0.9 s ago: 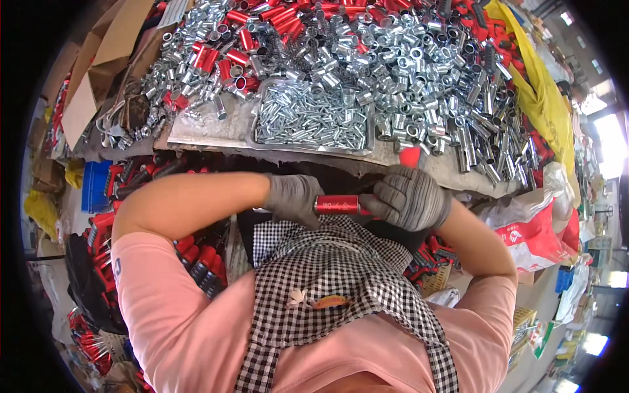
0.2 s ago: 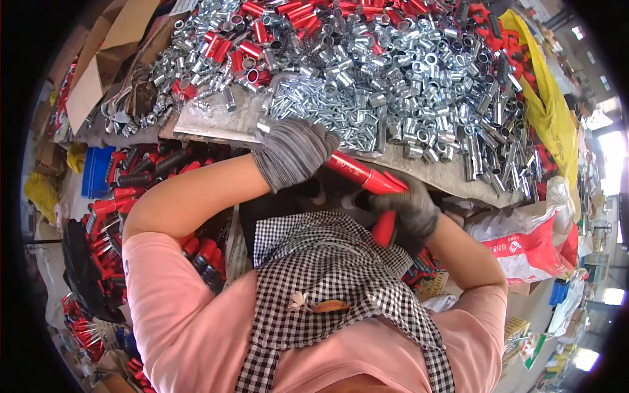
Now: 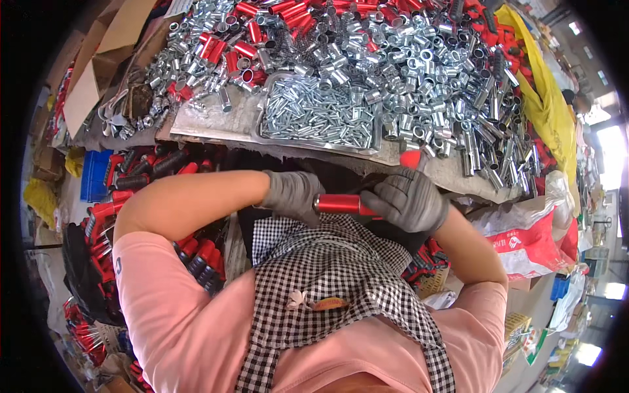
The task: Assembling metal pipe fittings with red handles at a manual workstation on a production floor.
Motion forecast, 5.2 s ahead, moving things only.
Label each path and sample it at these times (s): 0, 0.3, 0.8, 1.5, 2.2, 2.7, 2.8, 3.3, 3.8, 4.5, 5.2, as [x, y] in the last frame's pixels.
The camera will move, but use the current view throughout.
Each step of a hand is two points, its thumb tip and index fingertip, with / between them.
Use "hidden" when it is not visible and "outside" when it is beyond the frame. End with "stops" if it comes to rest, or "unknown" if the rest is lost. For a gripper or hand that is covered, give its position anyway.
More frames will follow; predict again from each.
red-handled tool with metal shaft: [346, 203] [341, 158] [297, 155] [270, 194] [252, 171] [288, 177] [288, 171] [280, 174] [290, 187] [286, 182] [300, 192]
chrome nozzle fitting: hidden hidden hidden hidden [236, 95] [303, 164] [306, 161] [301, 155] [307, 158] [314, 164] [334, 181]
ribbed steel sleeve: hidden hidden hidden hidden hidden hidden hidden [357, 91] [307, 173] [302, 171] [317, 185]
left hand: [312, 212]/[308, 202] [314, 128]/[323, 106] [242, 91]/[252, 112] [291, 210]/[285, 192] [265, 173]/[268, 155] [301, 184]/[313, 155] [302, 181]/[314, 154] [302, 177]/[305, 147] [311, 193]/[317, 167] [305, 194]/[311, 167] [321, 202]/[331, 183]
right hand: [365, 207]/[363, 182] [369, 188]/[347, 176] [331, 194]/[325, 163] [247, 133]/[246, 118] [234, 105]/[233, 104] [296, 177]/[286, 154] [307, 165]/[294, 127] [339, 96]/[334, 87] [317, 193]/[299, 155] [310, 172]/[288, 130] [319, 196]/[300, 146]

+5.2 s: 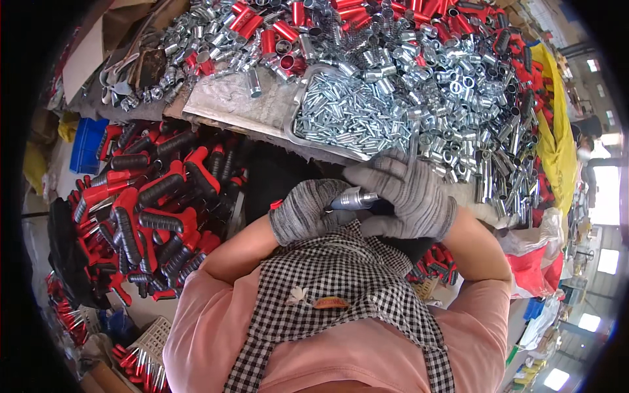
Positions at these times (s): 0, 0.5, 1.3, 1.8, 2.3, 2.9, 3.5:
red-handled tool with metal shaft: [331, 203] [331, 200] [383, 221] [375, 236] hidden hidden hidden
left hand: [352, 217]/[365, 198] [349, 215]/[355, 192] [365, 201]/[372, 203] [375, 215]/[379, 219] [373, 212]/[374, 220] [364, 204]/[358, 208] [348, 230]/[346, 223]
right hand: [362, 217]/[353, 165] [336, 219]/[340, 179] [384, 222]/[378, 219] [380, 220]/[367, 219] [359, 206]/[354, 199] [354, 205]/[346, 193] [363, 215]/[357, 204]

